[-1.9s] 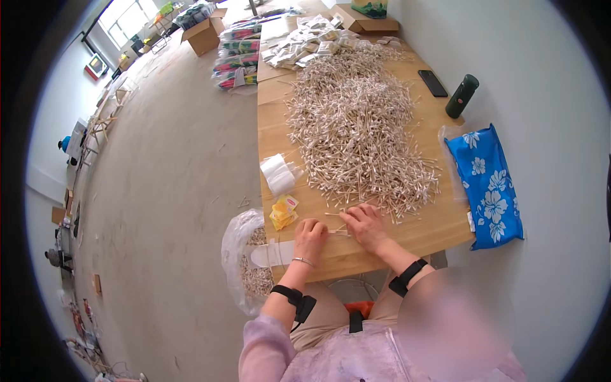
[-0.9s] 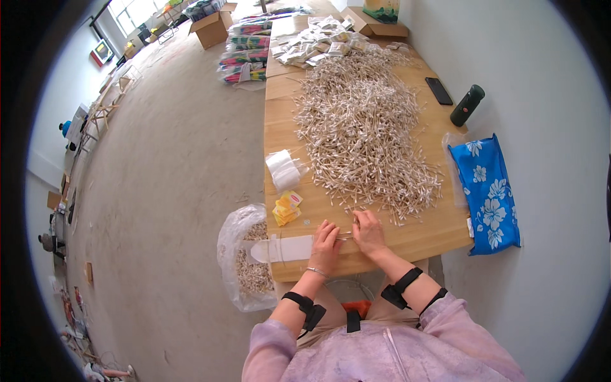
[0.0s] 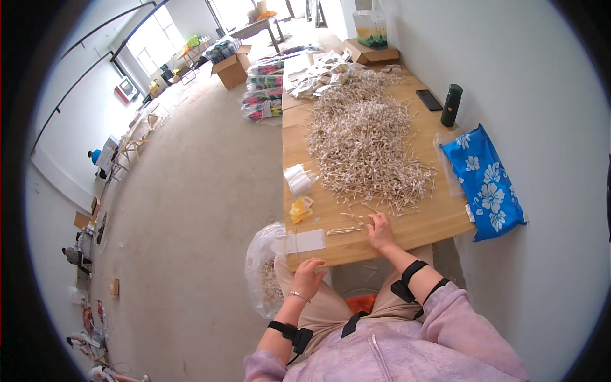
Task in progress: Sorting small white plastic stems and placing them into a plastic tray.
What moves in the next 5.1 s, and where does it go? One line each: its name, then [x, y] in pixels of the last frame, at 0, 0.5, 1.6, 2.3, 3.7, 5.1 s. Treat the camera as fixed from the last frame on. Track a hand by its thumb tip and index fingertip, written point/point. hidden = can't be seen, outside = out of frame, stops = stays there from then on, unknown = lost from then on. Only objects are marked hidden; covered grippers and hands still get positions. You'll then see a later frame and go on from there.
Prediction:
bunch of cotton swabs: [344, 231] [344, 231] [344, 231] [344, 226] [335, 234] [330, 232]
left hand: [322, 273]/[321, 262] [324, 273]/[323, 263] [340, 239]/[337, 214] [344, 239]/[333, 216] [326, 233]/[319, 218] [313, 231]/[317, 222]
right hand: [367, 226]/[368, 216] [363, 222]/[365, 215] [369, 224]/[369, 216] [357, 216]/[351, 211] unknown

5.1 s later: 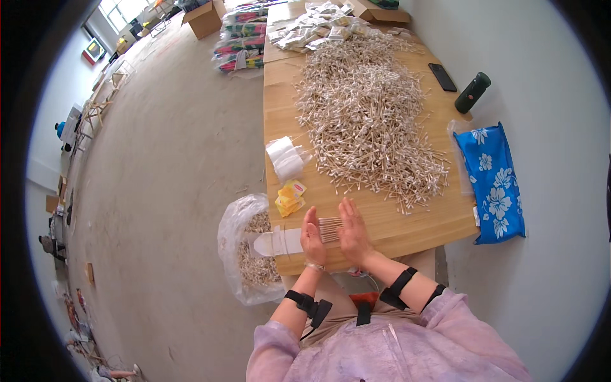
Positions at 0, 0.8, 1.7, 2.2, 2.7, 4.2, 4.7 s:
single cotton swab: hidden hidden [331, 220] [332, 221] [329, 220] [345, 213] [339, 241]
left hand: [306, 223]/[308, 209] [303, 221]/[307, 211] [325, 220]/[325, 215] [325, 218]/[327, 213] [322, 216]/[325, 214] [332, 223]/[332, 218] [330, 239]/[332, 240]
right hand: [337, 226]/[343, 204] [335, 230]/[336, 225] [334, 225]/[338, 221] [334, 226]/[337, 225] [332, 228]/[335, 226] [346, 209]/[345, 211] [342, 244]/[343, 250]

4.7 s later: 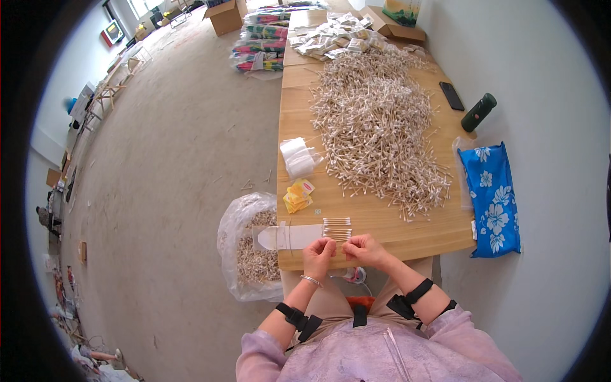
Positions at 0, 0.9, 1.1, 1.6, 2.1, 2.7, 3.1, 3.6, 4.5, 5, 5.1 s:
left hand: [332, 240]/[333, 241] [334, 229]/[327, 213] [343, 243]/[336, 222] [342, 243]/[336, 223] [341, 240]/[335, 222] [340, 240]/[334, 223] [333, 235]/[327, 216] [318, 225]/[312, 209] [306, 222]/[311, 209] stops
right hand: [343, 245]/[344, 251] [344, 229]/[343, 218] [350, 207]/[354, 200] [361, 203]/[365, 203] [376, 195]/[379, 194] [359, 200]/[363, 197] [341, 206]/[343, 206] [357, 220]/[358, 208] [339, 225]/[337, 209] [326, 252]/[338, 218] [326, 255]/[337, 219]

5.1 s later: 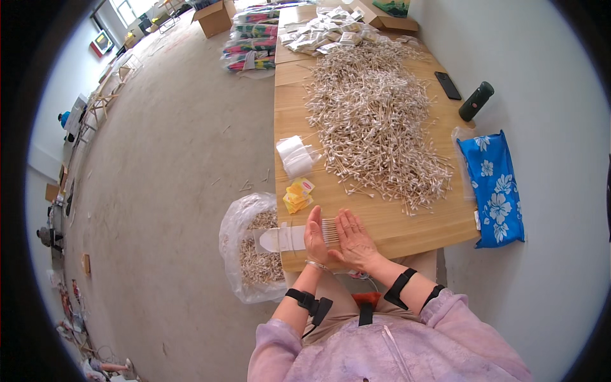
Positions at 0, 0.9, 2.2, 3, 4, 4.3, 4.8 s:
single cotton swab: hidden hidden hidden hidden [347, 193] [335, 188] [330, 216]
left hand: [311, 221]/[314, 208] [343, 260]/[334, 237] [334, 247]/[330, 228] [330, 245]/[329, 224] [343, 194]/[334, 194] [333, 195]/[328, 196] [325, 217]/[324, 217]

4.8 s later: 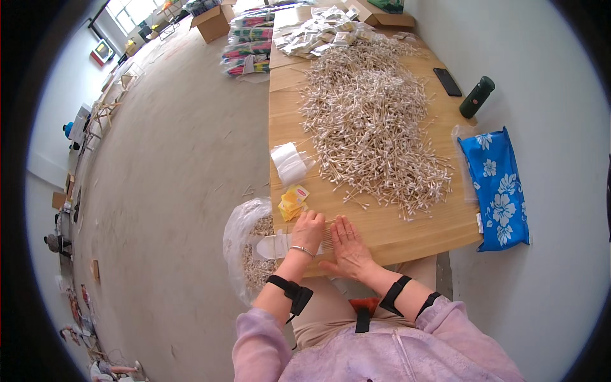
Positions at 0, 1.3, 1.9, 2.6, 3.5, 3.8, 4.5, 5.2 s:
bunch of cotton swabs: [325, 240] [310, 244] [301, 246] [299, 245] [274, 247] [273, 248] [281, 246] [279, 247]
small clear plastic bag: [267, 247] [267, 247] [267, 247] [259, 247] [266, 247] [273, 248] [281, 246] [278, 247]
yellow label card: hidden hidden hidden hidden hidden hidden [296, 194] [289, 237]
left hand: [321, 224]/[320, 223] [299, 234]/[302, 220] [284, 238]/[290, 221] [286, 255]/[280, 228] [270, 256]/[256, 231] [265, 240]/[269, 236] [269, 236]/[276, 243] [269, 236]/[274, 245]
right hand: [322, 263]/[335, 224] [309, 259]/[320, 229] [301, 263]/[310, 233] [299, 264]/[307, 232] [275, 269]/[283, 235] [271, 268]/[280, 235] [307, 196]/[314, 184] [300, 228]/[303, 231]

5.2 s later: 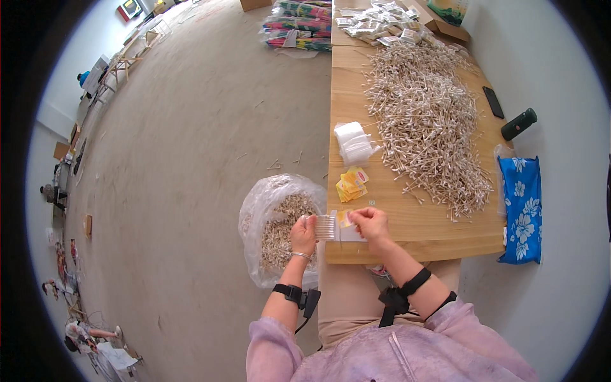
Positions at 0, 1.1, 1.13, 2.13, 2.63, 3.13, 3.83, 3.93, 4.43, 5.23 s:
yellow label card: [346, 218] [319, 226] stops
bunch of cotton swabs: hidden hidden hidden hidden [406, 211] [397, 220] [400, 216] [399, 216] [400, 223] [392, 219]
left hand: [314, 214]/[316, 225] [309, 214]/[312, 222] [309, 214]/[311, 222] [351, 217]/[349, 202] [396, 219]/[397, 204] [393, 227]/[393, 224] [392, 214]/[391, 203] [389, 201]/[385, 190] [386, 208]/[387, 204] [387, 223]/[388, 220]
right hand: [353, 211]/[354, 214] [321, 228]/[328, 229] [321, 228]/[327, 230] [404, 206]/[403, 198] [448, 219]/[456, 210] [408, 217]/[404, 210] [414, 215]/[414, 206] [415, 219]/[415, 210] [432, 216]/[438, 207] [439, 205]/[440, 202]

